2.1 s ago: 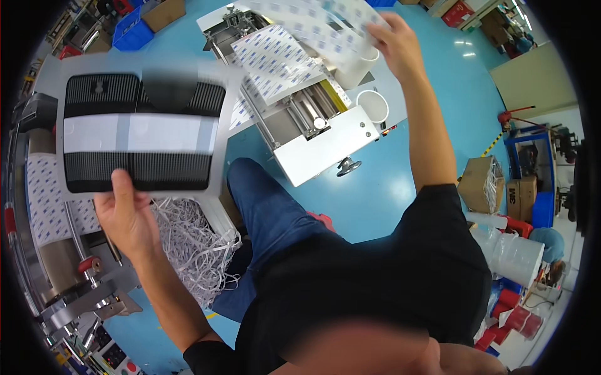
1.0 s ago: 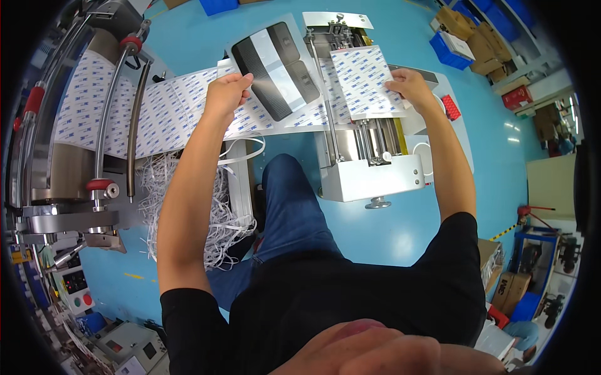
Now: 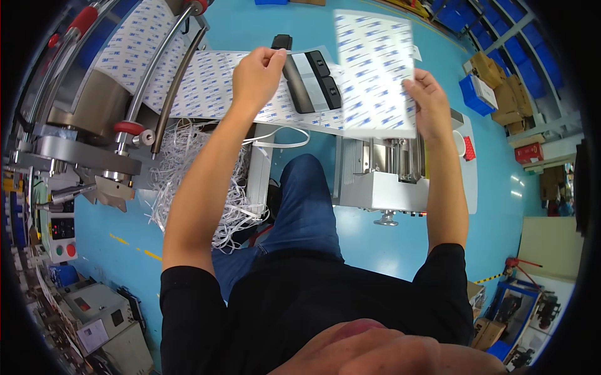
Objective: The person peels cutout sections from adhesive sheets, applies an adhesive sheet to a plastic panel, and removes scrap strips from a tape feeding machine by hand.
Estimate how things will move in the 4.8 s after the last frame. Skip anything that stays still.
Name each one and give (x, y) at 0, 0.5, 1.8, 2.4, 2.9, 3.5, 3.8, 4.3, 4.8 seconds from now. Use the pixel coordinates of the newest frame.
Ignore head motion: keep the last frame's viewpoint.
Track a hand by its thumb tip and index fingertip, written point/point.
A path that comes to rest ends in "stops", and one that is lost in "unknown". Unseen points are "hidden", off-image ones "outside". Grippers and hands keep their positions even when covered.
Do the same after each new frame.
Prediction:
black and clear plastic panel: (310, 82) (282, 98) stops
white 3M adhesive sheet: (376, 75) (222, 188) (211, 200) (223, 199) (216, 188) (222, 184) stops
left hand: (284, 55)/(277, 57) (194, 188)/(219, 158) (181, 192)/(211, 159) (182, 186)/(211, 157) (204, 186)/(229, 163) (212, 186)/(238, 161) (221, 180)/(241, 160) (214, 177)/(235, 157) (216, 177)/(236, 158)
right hand: (408, 80)/(406, 73) (248, 171)/(238, 144) (236, 186)/(227, 146) (239, 170)/(231, 135) (244, 177)/(235, 152) (248, 176)/(243, 149) (247, 176)/(245, 150) (250, 177)/(240, 165) (249, 178)/(238, 167)

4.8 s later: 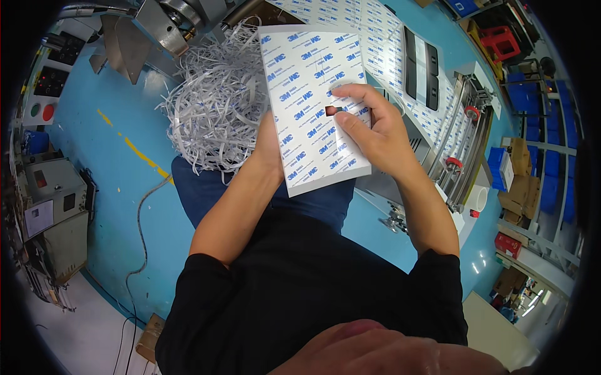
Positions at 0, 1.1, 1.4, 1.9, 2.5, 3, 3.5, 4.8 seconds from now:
white 3M adhesive sheet: (316, 107) (322, 135) (321, 140) (321, 152) (319, 145) (336, 142) (335, 109) (341, 82)
left hand: (296, 93)/(330, 86) (308, 97)/(331, 93) (303, 91)/(330, 91) (296, 86)/(332, 86) (299, 96)/(330, 94) (333, 105)/(340, 97) (283, 77)/(278, 60) (310, 99)/(332, 90)
right hand: (343, 118)/(337, 98) (339, 121)/(336, 103) (341, 123)/(340, 102) (337, 123)/(333, 96) (342, 116)/(345, 98) (342, 111)/(359, 86) (375, 79)/(376, 70) (341, 109)/(361, 77)

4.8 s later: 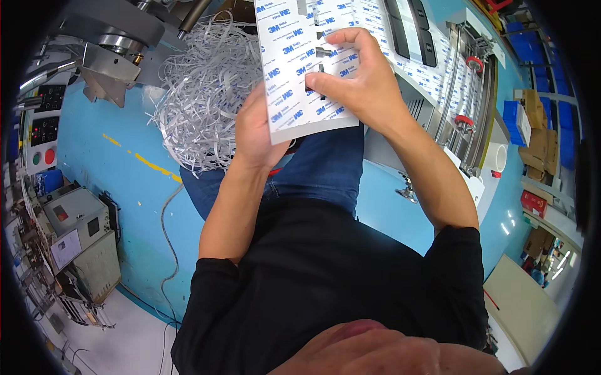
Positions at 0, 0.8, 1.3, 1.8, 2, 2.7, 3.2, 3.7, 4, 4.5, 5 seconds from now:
black and clear plastic panel: (409, 28) (409, 28) (409, 28) (409, 28) (409, 28) (442, 42) outside hidden hidden hidden hidden
white 3M adhesive sheet: (308, 54) (295, 31) (277, 28) (415, 18) (405, 14) (392, 29) outside hidden hidden hidden hidden
left hand: (277, 81)/(302, 65) (280, 78)/(300, 61) (294, 83)/(296, 58) (229, 54)/(237, 38) (232, 56)/(241, 40) (190, 1)/outside outside unknown
right hand: (315, 83)/(332, 44) (321, 81)/(327, 31) (320, 76)/(324, 34) (443, 32)/(441, 28) (428, 37)/(436, 39) (494, 54)/(468, 12) unknown

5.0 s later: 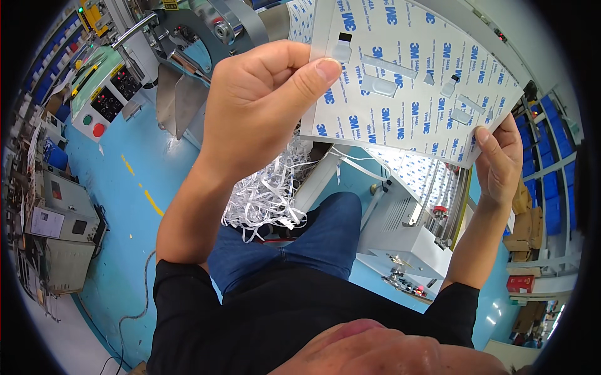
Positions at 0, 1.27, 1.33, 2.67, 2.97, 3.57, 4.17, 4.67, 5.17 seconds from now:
black and clear plastic panel: (425, 75) (421, 72) (420, 71) (341, 43) (341, 34) hidden hidden hidden hidden
white 3M adhesive sheet: (423, 82) (426, 79) (425, 79) (386, 61) (385, 50) outside hidden hidden hidden
left hand: (334, 70)/(336, 69) (323, 62)/(327, 55) (320, 61)/(325, 54) (253, 50)/(261, 53) (247, 43)/(257, 46) unknown

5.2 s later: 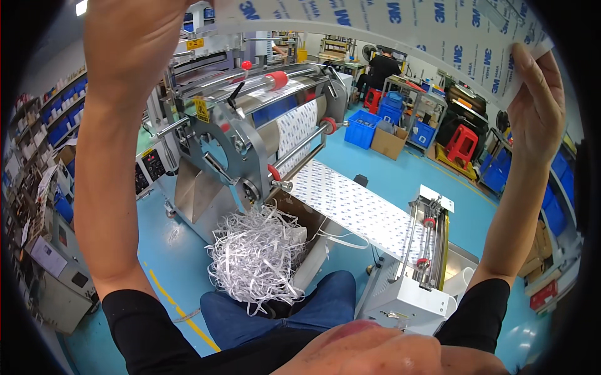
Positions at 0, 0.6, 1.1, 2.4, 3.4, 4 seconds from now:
black and clear plastic panel: hidden (359, 50) (362, 40) (372, 53) (378, 48) (377, 55)
white 3M adhesive sheet: (423, 21) (356, 66) (359, 56) (368, 72) (373, 69) (373, 75)
left hand: outside (237, 67)/(242, 56) (229, 65)/(240, 57) (236, 84)/(240, 83) (244, 33)/(252, 14) (245, 43)/(250, 24)
right hand: (528, 62)/(512, 37) (452, 107)/(446, 78) (453, 112)/(448, 84) (449, 120)/(445, 93) (458, 128)/(460, 103) (454, 130)/(457, 105)

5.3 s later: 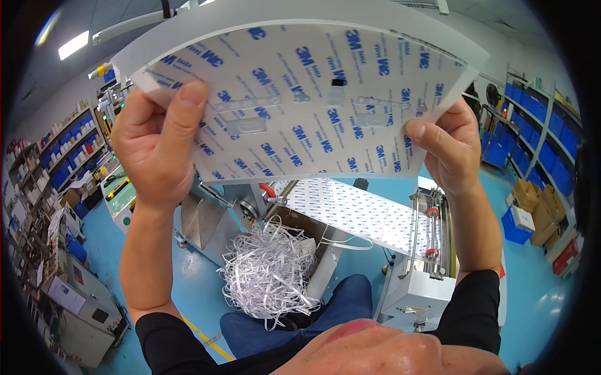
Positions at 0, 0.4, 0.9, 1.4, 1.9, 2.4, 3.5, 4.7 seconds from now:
black and clear plastic panel: (300, 82) (302, 82) (314, 86) (322, 93) (313, 90) (315, 88) (344, 48) (359, 26)
white 3M adhesive sheet: (301, 101) (301, 101) (314, 105) (324, 115) (317, 114) (318, 117) (342, 58) (355, 39)
left hand: (191, 91)/(194, 79) (193, 87)/(197, 75) (207, 89)/(211, 77) (222, 115)/(228, 97) (221, 116)/(229, 97) (223, 118)/(228, 91) (213, 88)/(224, 78) (203, 69)/(211, 56)
right hand: (415, 130)/(406, 96) (416, 130)/(407, 94) (417, 132)/(408, 101) (416, 134)/(410, 103) (413, 132)/(407, 98) (414, 133)/(407, 97) (436, 95)/(427, 68) (458, 80)/(443, 51)

